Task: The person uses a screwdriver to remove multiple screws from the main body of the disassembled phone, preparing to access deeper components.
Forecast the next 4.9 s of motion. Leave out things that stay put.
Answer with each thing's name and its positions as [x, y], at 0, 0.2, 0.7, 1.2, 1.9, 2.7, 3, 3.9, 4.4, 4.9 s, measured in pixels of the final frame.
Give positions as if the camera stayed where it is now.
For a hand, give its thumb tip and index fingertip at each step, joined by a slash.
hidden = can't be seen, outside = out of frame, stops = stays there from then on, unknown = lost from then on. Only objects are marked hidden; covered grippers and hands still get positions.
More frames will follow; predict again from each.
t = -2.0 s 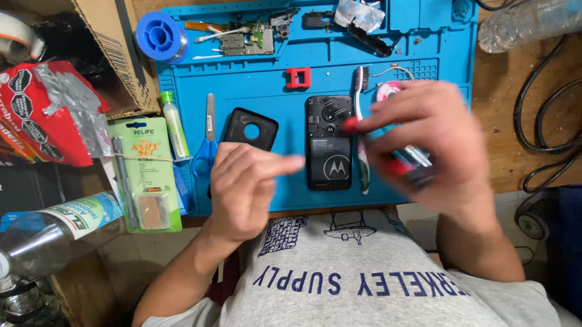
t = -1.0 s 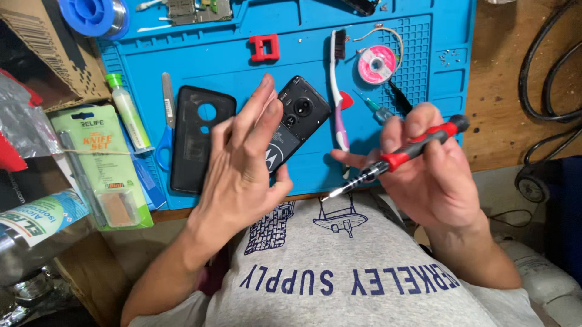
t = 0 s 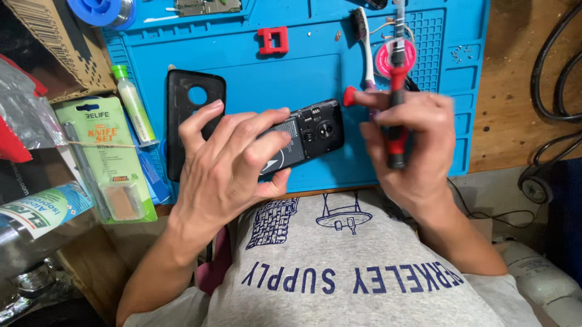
black Motorola phone with exposed battery: [291, 141] [290, 143] [308, 150] [309, 168] [309, 163] [308, 163] [313, 166] stops
red and black precision screwdriver: [397, 82] [371, 85] [390, 97] [383, 104] [384, 107] [385, 100] [384, 102] [381, 97] stops
left hand: [286, 157]/[280, 143] [282, 157]/[280, 154] [289, 191]/[218, 167] [317, 227]/[277, 123] [316, 224]/[278, 129] [318, 219]/[272, 132] [323, 218]/[287, 135] [326, 223]/[283, 146] [326, 223]/[281, 141] [321, 225]/[287, 142]
right hand: [372, 126]/[392, 124] [338, 130]/[363, 119] [376, 143]/[410, 121] [381, 154]/[409, 127] [389, 157]/[410, 130] [384, 150]/[408, 123] [383, 145]/[405, 119] [384, 143]/[407, 118] [385, 145]/[409, 119] [381, 142]/[406, 117]

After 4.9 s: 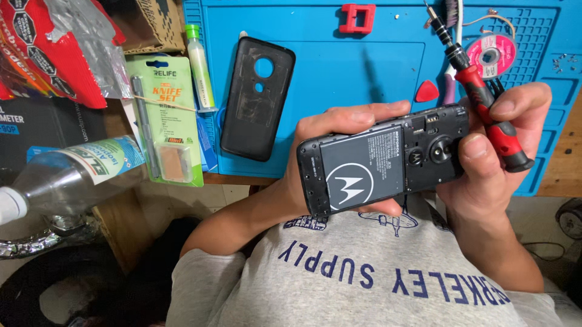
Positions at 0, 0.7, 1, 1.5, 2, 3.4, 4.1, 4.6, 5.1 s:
black Motorola phone with exposed battery: [387, 161] [388, 164] [389, 163] [388, 166] [388, 166] [379, 155] [408, 127] [369, 138] [378, 105]
red and black precision screwdriver: [478, 91] [481, 90] [482, 90] [480, 92] [480, 92] [494, 81] [534, 62] [468, 59] [544, 165]
left hand: [389, 222]/[374, 129] [395, 222]/[370, 134] [396, 224]/[370, 136] [395, 226]/[372, 136] [395, 226]/[370, 137] [397, 212]/[347, 137] [359, 194]/[354, 160] [344, 183]/[349, 187] [354, 158]/[363, 164]
right hand: [475, 145]/[505, 121] [474, 145]/[505, 124] [475, 146]/[506, 124] [475, 150]/[506, 126] [476, 148]/[508, 124] [487, 148]/[514, 118] [486, 105]/[545, 89] [415, 110]/[466, 86] outside

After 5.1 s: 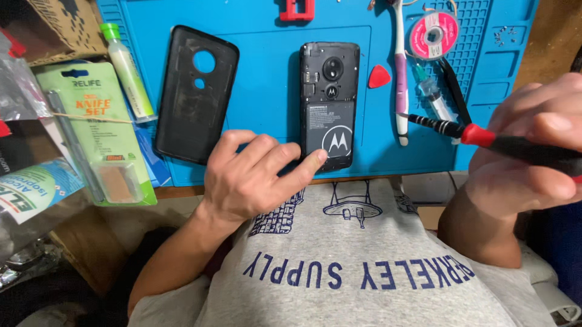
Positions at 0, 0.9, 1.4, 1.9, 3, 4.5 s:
red and black precision screwdriver: [496, 142] [480, 128] [484, 124] [485, 124] [413, 181] [367, 200]
left hand: [313, 153]/[322, 159] [313, 157]/[308, 160] [312, 161]/[311, 163] [310, 161]/[312, 165] [316, 142]/[311, 155] [357, 205]/[378, 183]
right hand: [560, 190]/[539, 118] [513, 125]/[477, 121] [509, 121]/[513, 99] [509, 125]/[554, 73] [405, 193]/[421, 170] [398, 226]/[399, 224]

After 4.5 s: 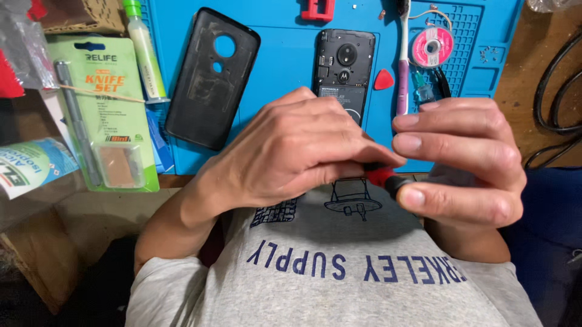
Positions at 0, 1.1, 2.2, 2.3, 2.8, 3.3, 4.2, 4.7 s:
red and black precision screwdriver: [382, 175] [385, 184] [389, 171] [395, 169] [393, 170] [393, 165] [390, 167] [396, 160]
left hand: [373, 179]/[390, 161] [399, 193]/[372, 183] [293, 139]/[288, 135] [293, 138]/[291, 136] [294, 138]/[298, 138] [294, 144]/[302, 140] [291, 147]/[303, 145] [296, 149]/[304, 144]
right hand: [410, 198]/[413, 194] [431, 253]/[405, 228] [369, 180]/[448, 203] [382, 178]/[402, 173] [368, 190]/[422, 182] [381, 192]/[453, 194] [371, 190]/[446, 194] [405, 174]/[418, 164]

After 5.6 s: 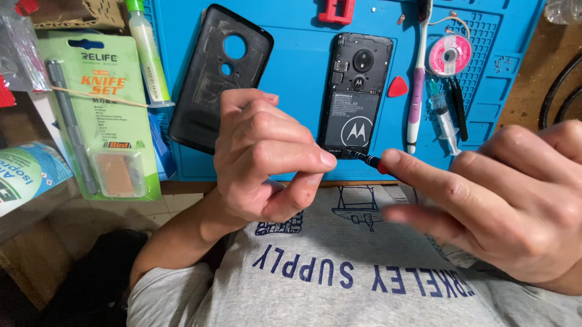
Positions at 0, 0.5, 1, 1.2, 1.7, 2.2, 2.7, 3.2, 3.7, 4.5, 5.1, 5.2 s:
red and black precision screwdriver: [387, 165] [393, 165] [403, 171] [399, 169] [427, 174] [429, 167] [430, 166] [454, 163] [442, 127] [373, 153] [379, 156] [380, 156]
black tweezers: [459, 108] [459, 108] [459, 108] [459, 108] [459, 108] [459, 108] [459, 108] [459, 108] [459, 108] [459, 108] [479, 117] [496, 121]
left hand: [316, 166]/[326, 162] [316, 165]/[328, 162] [317, 167]/[328, 163] [317, 167]/[328, 163] [320, 163]/[329, 163] [322, 165]/[330, 161] [323, 164]/[330, 160] [324, 164]/[329, 159] [388, 174]/[379, 150] [387, 172]/[362, 157] [390, 179]/[361, 160] [391, 180]/[362, 161]
right hand: [394, 205]/[391, 149] [406, 182]/[400, 159] [400, 203]/[414, 162] [411, 181]/[410, 161] [452, 180]/[446, 174] [447, 168]/[441, 170] [448, 162]/[447, 170] [488, 164]/[494, 144] [527, 138]/[485, 121] [462, 131]/[467, 118] [470, 116]/[482, 121] [488, 121]/[496, 128]

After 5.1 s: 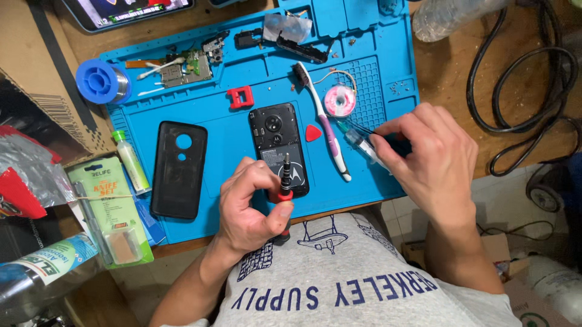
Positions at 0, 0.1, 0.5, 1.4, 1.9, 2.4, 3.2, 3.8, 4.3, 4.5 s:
red and black precision screwdriver: [285, 193] [285, 193] [286, 197] [291, 199] stops
black tweezers: [382, 137] [390, 138] [349, 165] [325, 172] [323, 173] [336, 164] [343, 165] [342, 165] [355, 164] [354, 166]
tiny screw: hidden hidden hidden [296, 164] [295, 165] [309, 155] [314, 162] [314, 163] [319, 167] [321, 166]
left hand: [291, 209]/[276, 199] [293, 209]/[278, 199] [291, 214]/[280, 200] [297, 216]/[288, 200] stops
right hand: [375, 138]/[386, 139] [384, 139]/[393, 143] [363, 177]/[365, 160] [336, 182]/[336, 168] [336, 181]/[337, 168] [345, 171]/[345, 159] [353, 170]/[356, 160] [353, 166]/[356, 160] [363, 168]/[365, 157] [362, 170]/[364, 158]

